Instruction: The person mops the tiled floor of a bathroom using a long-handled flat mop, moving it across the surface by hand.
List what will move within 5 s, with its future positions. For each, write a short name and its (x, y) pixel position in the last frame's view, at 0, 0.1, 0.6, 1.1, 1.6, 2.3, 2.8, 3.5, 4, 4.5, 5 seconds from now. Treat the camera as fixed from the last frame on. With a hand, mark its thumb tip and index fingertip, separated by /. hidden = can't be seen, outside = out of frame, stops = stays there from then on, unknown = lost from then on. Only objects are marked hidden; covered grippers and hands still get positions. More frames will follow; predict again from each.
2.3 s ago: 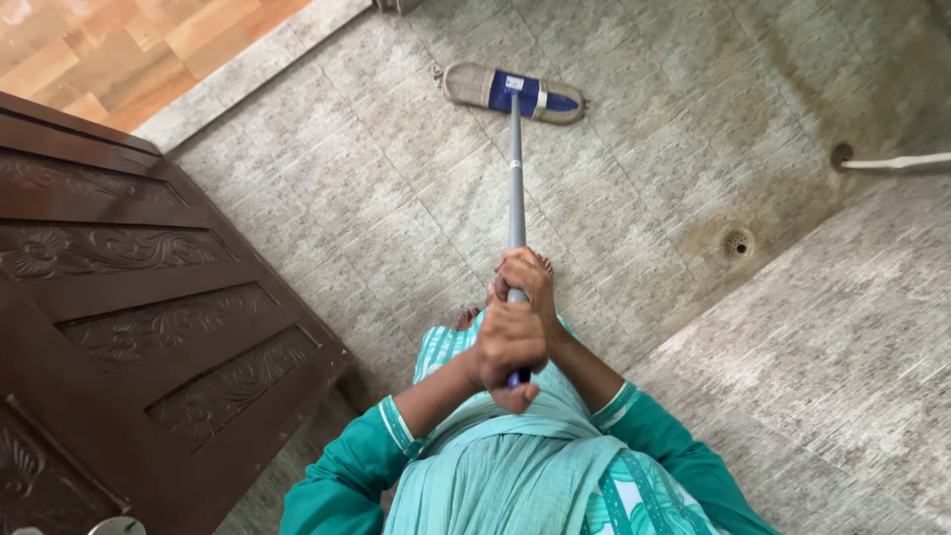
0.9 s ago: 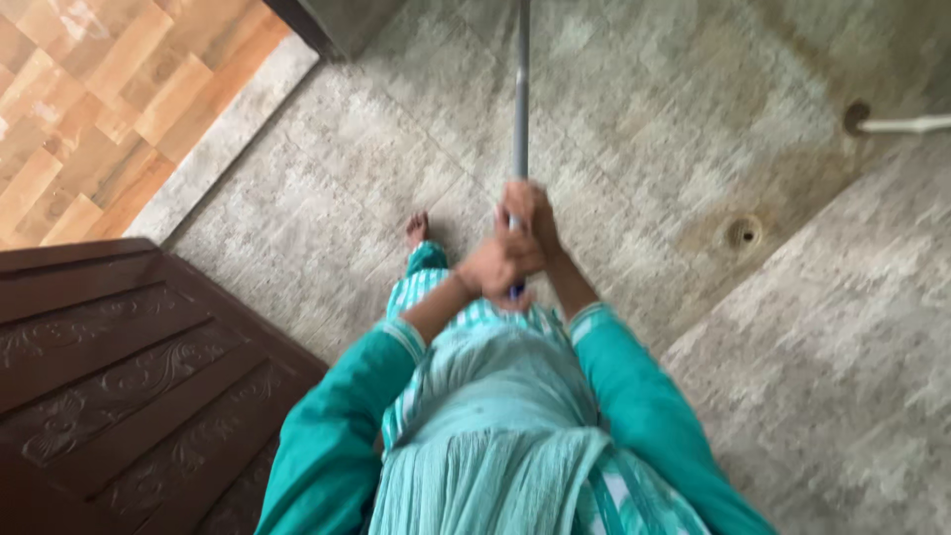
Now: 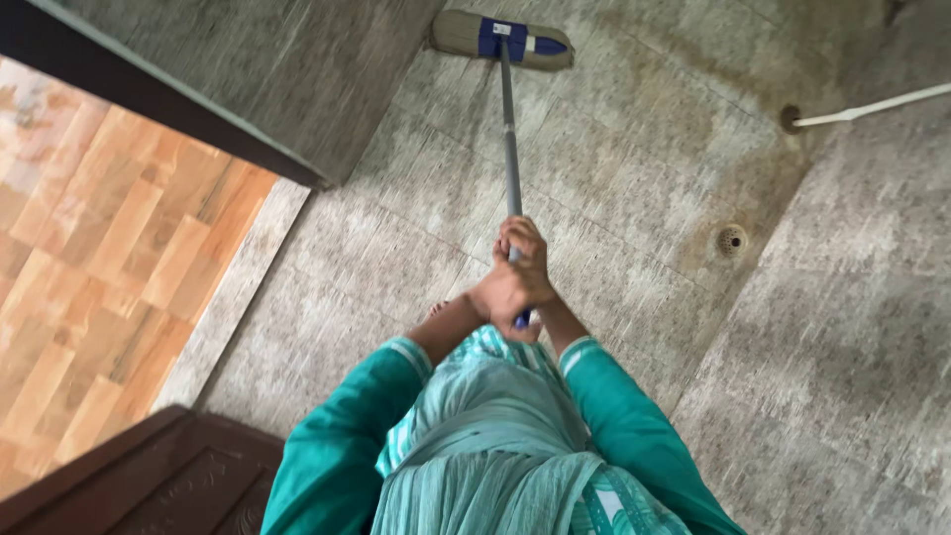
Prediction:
long-handled flat mop with grey pole and blue head: (510, 128) (510, 112) (491, 114) outside outside outside outside outside outside outside outside
left hand: (533, 326)/(544, 301) (536, 304)/(544, 278) (498, 345)/(499, 318) (540, 139)/(546, 120) (586, 70)/(577, 53) outside outside outside outside outside outside
right hand: (496, 242)/(503, 240) (498, 222)/(506, 218) (465, 240)/(479, 248) (521, 52)/(531, 60) (534, 2)/(549, 13) outside outside outside outside outside outside

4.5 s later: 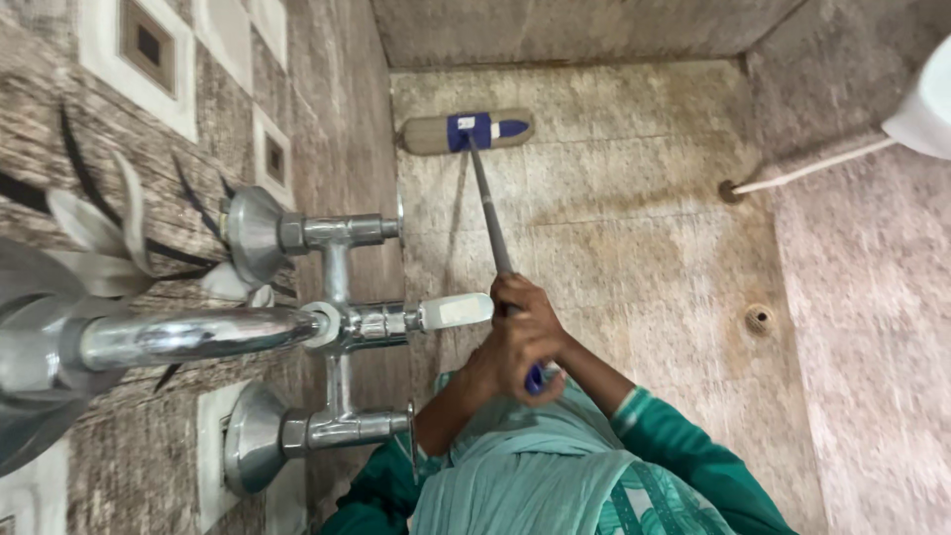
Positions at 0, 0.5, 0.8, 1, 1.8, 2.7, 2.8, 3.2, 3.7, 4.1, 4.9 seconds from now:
long-handled flat mop with grey pole and blue head: (487, 201) (493, 207) (492, 183) (502, 217) (585, 449) outside outside outside outside outside outside
left hand: (556, 375)/(546, 363) (585, 389)/(568, 378) (562, 298)/(552, 289) (565, 349)/(560, 337) outside outside outside outside outside outside outside
right hand: (495, 316)/(498, 309) (522, 320)/(517, 318) (513, 264)/(522, 267) (514, 308)/(521, 308) outside outside outside outside outside outside outside

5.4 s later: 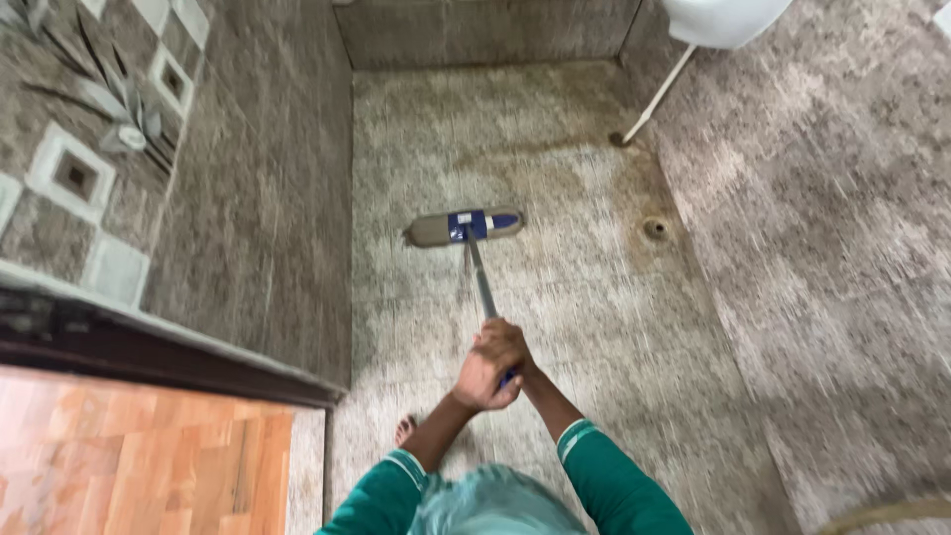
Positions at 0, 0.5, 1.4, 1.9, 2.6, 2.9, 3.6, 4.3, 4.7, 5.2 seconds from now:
long-handled flat mop with grey pole and blue head: (480, 269) (494, 322) (507, 315) (508, 270) (520, 313) (518, 268) (521, 311) (528, 336) (534, 314) (535, 302)
left hand: (521, 379)/(519, 357) (542, 509)/(531, 487) (574, 497)/(553, 472) (526, 417)/(523, 404) (547, 460)/(543, 446) (540, 374)/(538, 368) (550, 485)/(531, 464) (588, 511)/(566, 495) (576, 479)/(577, 467) (592, 454)/(576, 445)
right hand: (473, 333)/(489, 338) (482, 386)/(497, 396) (503, 404)/(527, 419) (500, 364)/(502, 368) (493, 380)/(509, 387) (491, 357)/(507, 360) (498, 391)/(519, 403) (538, 444)/(531, 435) (531, 415)/(536, 422) (531, 384)/(537, 389)

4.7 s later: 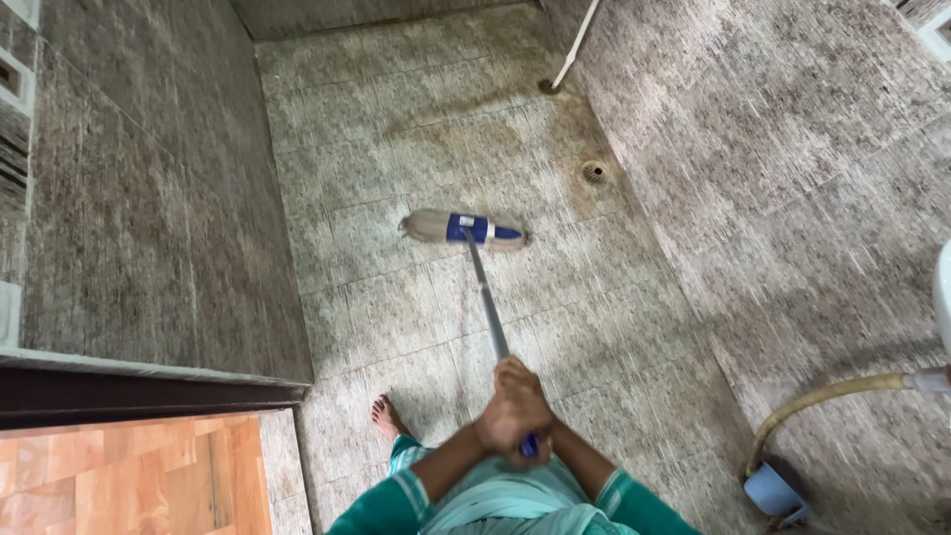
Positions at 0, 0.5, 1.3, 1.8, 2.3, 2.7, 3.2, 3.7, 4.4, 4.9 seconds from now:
long-handled flat mop with grey pole and blue head: (483, 285) (479, 273) (482, 255) (489, 267) (516, 269) (541, 345) (487, 360) (502, 333) (533, 280) (569, 260)
left hand: (542, 438)/(542, 427) (552, 412)/(536, 407) (526, 389)/(531, 377) (523, 408)/(523, 401) (567, 410)/(566, 405) outside outside (487, 510)/(488, 502) (546, 429)/(556, 414) (739, 530)/(740, 524)
right hand: (495, 385)/(501, 390) (490, 355)/(496, 359) (484, 343)/(492, 345) (478, 363)/(488, 367) (512, 357)/(524, 363) (531, 454)/(548, 458) (447, 469)/(459, 477) (470, 432)/(472, 438) (511, 390)/(515, 387) (543, 380)/(556, 382)

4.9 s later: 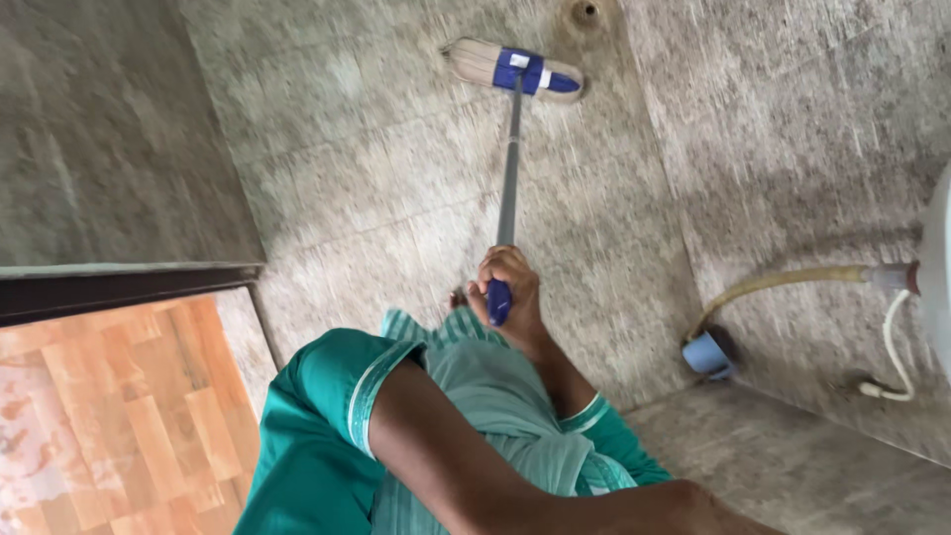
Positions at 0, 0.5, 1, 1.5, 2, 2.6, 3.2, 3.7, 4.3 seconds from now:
long-handled flat mop with grey pole and blue head: (514, 140) (525, 81) (536, 95) (576, 78) (598, 139) (585, 96) (579, 159) (596, 123) (602, 142)
left hand: (634, 463)/(636, 459) (612, 323)/(616, 315) (654, 262)/(639, 247) (606, 212)/(579, 210) (626, 306)/(605, 301) (574, 244)/(562, 242) (563, 345)/(559, 337) (583, 281)/(576, 280) (588, 331)/(589, 316)
right hand: (477, 279)/(490, 283) (503, 221)/(513, 220) (522, 226)/(532, 226) (526, 193)/(533, 192) (547, 250)/(552, 253) (520, 205)/(521, 208) (513, 281)/(510, 285) (540, 238)/(544, 243) (547, 278)/(548, 277)

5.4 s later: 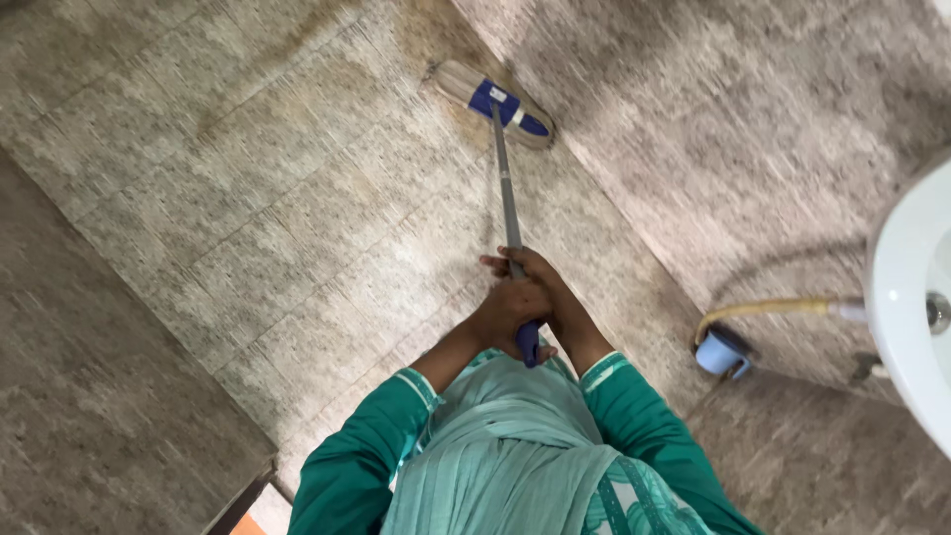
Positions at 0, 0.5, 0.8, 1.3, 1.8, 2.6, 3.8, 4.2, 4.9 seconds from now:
long-handled flat mop with grey pole and blue head: (505, 175) (500, 112) (471, 100) (477, 114) (433, 202) (374, 34) (351, 68) (377, 128) (372, 149)
left hand: (550, 351)/(541, 324) (550, 243)/(533, 229) (567, 234)/(538, 228) (588, 237)/(561, 231) (547, 332)/(525, 335) (473, 108)/(458, 90) (486, 160)/(470, 143) (526, 219)/(507, 199) (532, 235)/(525, 221)
right hand: (505, 244)/(498, 249) (491, 178)/(489, 189) (480, 192)/(479, 200) (486, 177)/(484, 180) (454, 263)/(458, 266) (448, 111)/(443, 88) (418, 153)/(423, 146) (445, 205)/(455, 198) (456, 219)/(470, 220)

